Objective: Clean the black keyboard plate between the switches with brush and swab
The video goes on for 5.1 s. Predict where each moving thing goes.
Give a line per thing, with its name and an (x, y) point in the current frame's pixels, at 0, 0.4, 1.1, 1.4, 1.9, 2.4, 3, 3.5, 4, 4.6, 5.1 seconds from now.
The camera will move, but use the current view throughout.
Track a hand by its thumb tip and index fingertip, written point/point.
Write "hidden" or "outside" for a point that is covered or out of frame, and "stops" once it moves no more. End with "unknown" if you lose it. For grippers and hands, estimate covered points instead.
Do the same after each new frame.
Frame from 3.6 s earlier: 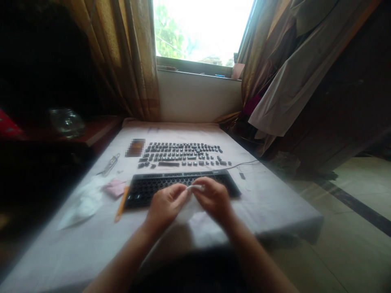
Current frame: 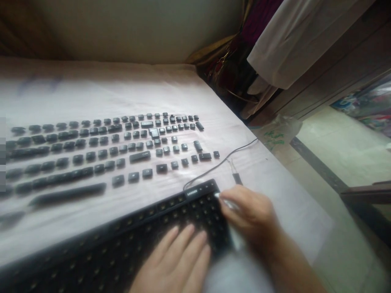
white wipe-wrapped swab: (229, 203) (228, 203) (227, 201) (228, 202) (227, 200) (248, 190) (272, 160) (228, 190) (219, 195) stops
left hand: (199, 273)/(208, 253) (199, 271)/(209, 252) (201, 268)/(209, 253) (201, 268)/(209, 252) (202, 267)/(209, 251) (201, 270)/(209, 252) (199, 265)/(207, 246) stops
right hand: (225, 198)/(220, 201) (224, 198)/(218, 200) (224, 197)/(218, 197) (225, 198)/(220, 199) (224, 196)/(220, 198) (235, 190)/(235, 186) (248, 163)/(251, 161) (220, 188)/(218, 192) (215, 193)/(213, 198) stops

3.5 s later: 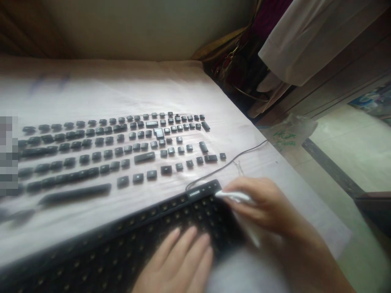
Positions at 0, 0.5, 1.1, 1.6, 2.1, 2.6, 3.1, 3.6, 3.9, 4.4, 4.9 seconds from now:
white wipe-wrapped swab: (235, 196) (225, 201) (225, 200) (226, 203) (225, 204) (224, 204) (224, 203) (224, 203) (222, 208) (215, 212) (215, 213)
left hand: (203, 273)/(211, 253) (203, 273)/(211, 254) (203, 271)/(212, 254) (203, 273)/(211, 254) (203, 273)/(213, 254) (202, 274)/(212, 255) (202, 274)/(212, 256) (203, 272)/(212, 255) (201, 272)/(202, 241) (183, 246)/(175, 206) (184, 246)/(174, 207)
right hand: (226, 194)/(224, 198) (221, 198)/(219, 203) (220, 197)/(218, 203) (219, 199)/(218, 205) (219, 199)/(219, 207) (220, 200)/(219, 209) (220, 200)/(219, 208) (220, 200)/(218, 208) (216, 206)/(214, 212) (212, 208)/(211, 215) (212, 208)/(211, 215)

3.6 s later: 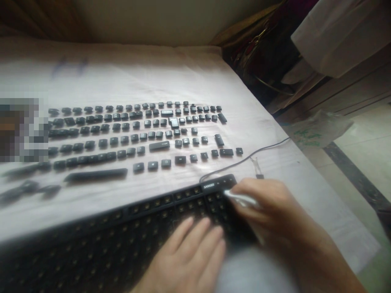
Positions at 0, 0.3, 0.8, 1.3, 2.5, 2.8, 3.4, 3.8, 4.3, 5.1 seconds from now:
white wipe-wrapped swab: (241, 198) (239, 203) (230, 206) (230, 207) (229, 204) (241, 205) (217, 218) (216, 209) stops
left hand: (215, 262)/(224, 247) (213, 261)/(215, 232) (197, 235)/(188, 196) (198, 235)/(188, 197) (200, 237)/(188, 197) (199, 234)/(188, 196) stops
right hand: (236, 195)/(234, 202) (231, 200)/(230, 206) (227, 201)/(225, 208) (227, 202)/(225, 208) (225, 202)/(224, 206) (234, 198)/(233, 203) (225, 222)/(219, 219) (221, 209)/(216, 209) (220, 210)/(216, 209) (217, 213)/(216, 212)

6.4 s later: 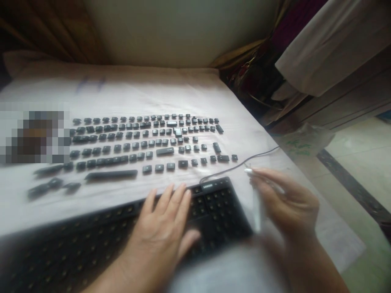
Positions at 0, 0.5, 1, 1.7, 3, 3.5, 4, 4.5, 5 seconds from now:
white wipe-wrapped swab: (261, 181) (277, 210) (264, 204) (297, 234) (257, 216) (252, 214) stops
left hand: (199, 227)/(190, 194) (200, 234)/(189, 195) (197, 269)/(195, 227) (257, 267)/(264, 275) (180, 268)/(197, 251) stops
right hand: (253, 180)/(252, 172) (268, 205)/(260, 197) (252, 202)/(249, 199) (290, 231)/(276, 215) (250, 209)/(244, 211) (246, 207)/(240, 208) stops

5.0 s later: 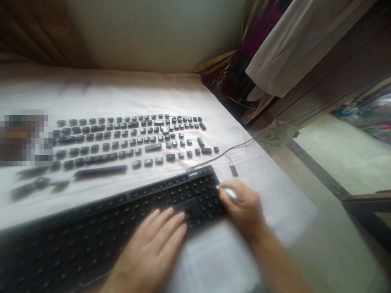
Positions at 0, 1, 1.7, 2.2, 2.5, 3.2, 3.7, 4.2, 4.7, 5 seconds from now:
white wipe-wrapped swab: (229, 192) (235, 187) (220, 191) (219, 192) (219, 192) (219, 194) (234, 188) (224, 194) (215, 195) (214, 196)
right hand: (225, 188)/(220, 190) (226, 184)/(225, 185) (216, 187)/(212, 189) (215, 187)/(211, 190) (216, 186)/(212, 189) (214, 188)/(211, 191) (226, 182)/(224, 185) (218, 189)/(215, 191) (210, 190)/(207, 191) (209, 190)/(206, 192)

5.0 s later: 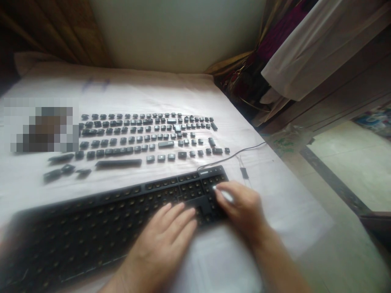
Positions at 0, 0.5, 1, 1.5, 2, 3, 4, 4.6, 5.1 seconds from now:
white wipe-wrapped swab: (225, 195) (224, 193) (224, 193) (224, 192) (245, 186) (220, 198) (217, 197) stops
right hand: (220, 189)/(217, 190) (220, 187)/(216, 189) (219, 187)/(216, 189) (220, 188)/(216, 189) (234, 182)/(233, 185) (215, 192)/(210, 192) stops

